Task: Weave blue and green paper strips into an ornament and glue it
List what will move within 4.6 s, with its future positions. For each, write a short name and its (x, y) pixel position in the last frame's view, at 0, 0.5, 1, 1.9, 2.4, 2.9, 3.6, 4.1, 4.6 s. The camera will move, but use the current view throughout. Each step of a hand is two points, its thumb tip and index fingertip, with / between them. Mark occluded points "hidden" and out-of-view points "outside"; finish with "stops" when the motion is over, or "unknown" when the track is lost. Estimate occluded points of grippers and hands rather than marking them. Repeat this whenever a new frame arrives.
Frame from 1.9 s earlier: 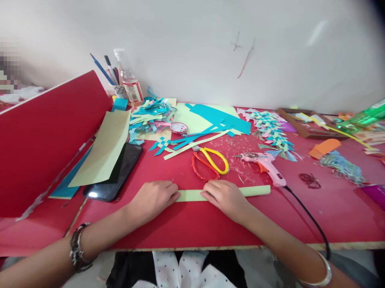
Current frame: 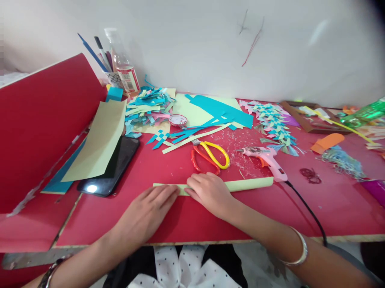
long folded light green paper strip: (233, 186) (231, 186) (232, 186) (197, 190) (211, 191) (211, 190) (203, 189) (200, 191) (199, 191)
left hand: (166, 204)/(177, 193) (191, 234)/(183, 198) (188, 233)/(182, 198) (186, 235)/(184, 195) (188, 234)/(187, 194) (186, 233)/(187, 194) (195, 227)/(196, 192) (204, 237)/(197, 196) (208, 243)/(202, 196)
right hand: (187, 188)/(192, 189) (187, 187)/(193, 189) (187, 187)/(194, 189) (198, 191)/(203, 189) (223, 188)/(230, 192) (227, 186)/(232, 191) (217, 187)/(223, 190) (230, 186)/(235, 190) (230, 185)/(235, 190)

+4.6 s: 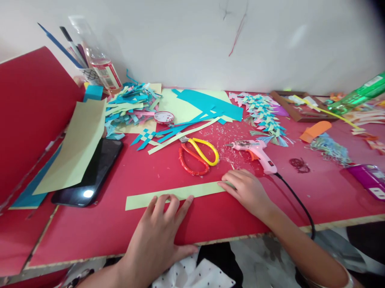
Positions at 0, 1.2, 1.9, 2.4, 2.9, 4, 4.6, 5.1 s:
long folded light green paper strip: (188, 191) (189, 190) (189, 189) (188, 189) (197, 190) (177, 194) (191, 183) (182, 196)
left hand: (197, 245)/(190, 197) (219, 244)/(209, 193) (219, 243)/(208, 193) (217, 240)/(207, 194) (190, 208)/(195, 189) (161, 189)/(155, 197) (154, 184)/(162, 157) (181, 191)/(168, 200)
right hand: (220, 182)/(225, 187) (230, 180)/(236, 184) (230, 186)/(236, 180) (247, 183)/(246, 176) (220, 195)/(215, 184) (201, 186)/(210, 197) (217, 186)/(212, 192) (195, 185)/(196, 191)

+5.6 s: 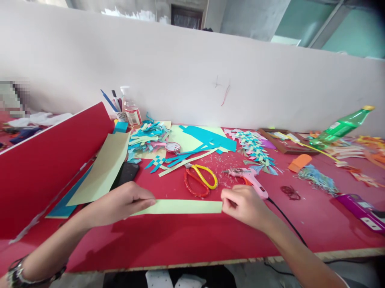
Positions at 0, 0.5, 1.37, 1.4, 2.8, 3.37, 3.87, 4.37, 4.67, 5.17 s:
long folded light green paper strip: (171, 206) (181, 202) (193, 205) (194, 206) (192, 219) (180, 213) (182, 208) (184, 204) (182, 200) (207, 188)
left hand: (152, 201)/(135, 205) (173, 200)/(170, 204) (159, 187)/(160, 176) (167, 196)/(169, 181) (171, 212)/(159, 220) (171, 211)/(158, 222) unknown
right hand: (231, 196)/(232, 204) (187, 203)/(188, 207) (206, 205)/(209, 212) (205, 206)/(207, 213) (202, 203)/(195, 197) (196, 210)/(198, 217) (229, 188)/(228, 193) (186, 199)/(188, 204) (191, 198)/(196, 208) (227, 189)/(231, 200)

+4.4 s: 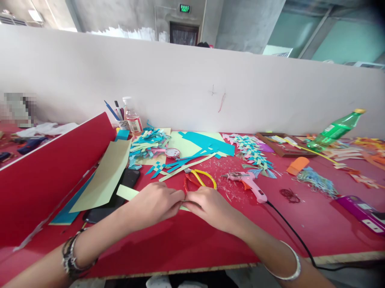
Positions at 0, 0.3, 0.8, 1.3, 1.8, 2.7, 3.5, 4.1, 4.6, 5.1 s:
long folded light green paper strip: (183, 208) (181, 204) (206, 192) (188, 205) (174, 202) (183, 203) (190, 196) (174, 202) (177, 203) (185, 200)
left hand: (176, 201)/(173, 204) (169, 196)/(164, 204) (135, 182)/(130, 186) (186, 201)/(173, 207) (165, 200)/(148, 211) (174, 196)/(166, 206) (184, 196)/(175, 201) (164, 196)/(155, 205) unknown
right hand: (185, 203)/(187, 208) (190, 202)/(195, 212) (225, 193)/(229, 204) (197, 195)/(197, 202) (223, 191)/(223, 198) (188, 198)/(195, 206) (202, 192)/(203, 201) (224, 191)/(225, 199) (193, 198)/(191, 198) (194, 198)/(200, 209)

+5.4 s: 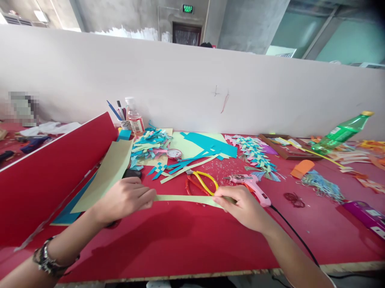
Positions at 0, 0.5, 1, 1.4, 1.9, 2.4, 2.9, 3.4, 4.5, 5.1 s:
long folded light green paper strip: (199, 199) (187, 180) (188, 204) (190, 201) (197, 194) (177, 210) (195, 193) (183, 190) (184, 190) (184, 177)
left hand: (153, 196)/(147, 201) (168, 185)/(174, 170) (204, 172)/(201, 168) (203, 164)/(199, 163) (189, 142)/(191, 149) (185, 140)/(180, 153) (189, 143)/(191, 152) (189, 144)/(187, 154) (185, 141)/(185, 155) (186, 144)/(181, 156)
right hand: (215, 197)/(222, 210) (209, 186)/(209, 196) (203, 157)/(209, 153) (197, 130)/(198, 138) (190, 143)/(194, 152) (188, 145)/(193, 154) (195, 138)/(197, 149) (189, 144)/(191, 151) (190, 143)/(192, 153) (187, 144)/(190, 155)

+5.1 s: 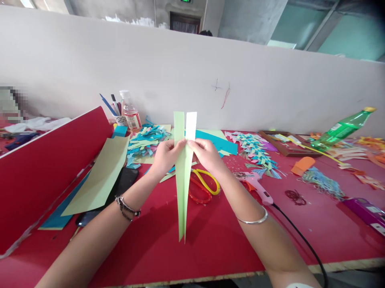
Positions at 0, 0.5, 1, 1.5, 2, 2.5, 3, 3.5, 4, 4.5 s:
long folded light green paper strip: (183, 176) (183, 166) (182, 158) (185, 154) (186, 149) stops
left hand: (186, 141)/(180, 154) (187, 140)/(183, 154) (188, 140)/(186, 155) (191, 142)/(188, 156) (188, 143)/(182, 157) (188, 142)/(181, 157) stops
right hand: (187, 141)/(190, 152) (189, 139)/(191, 151) (191, 137)/(196, 152) stops

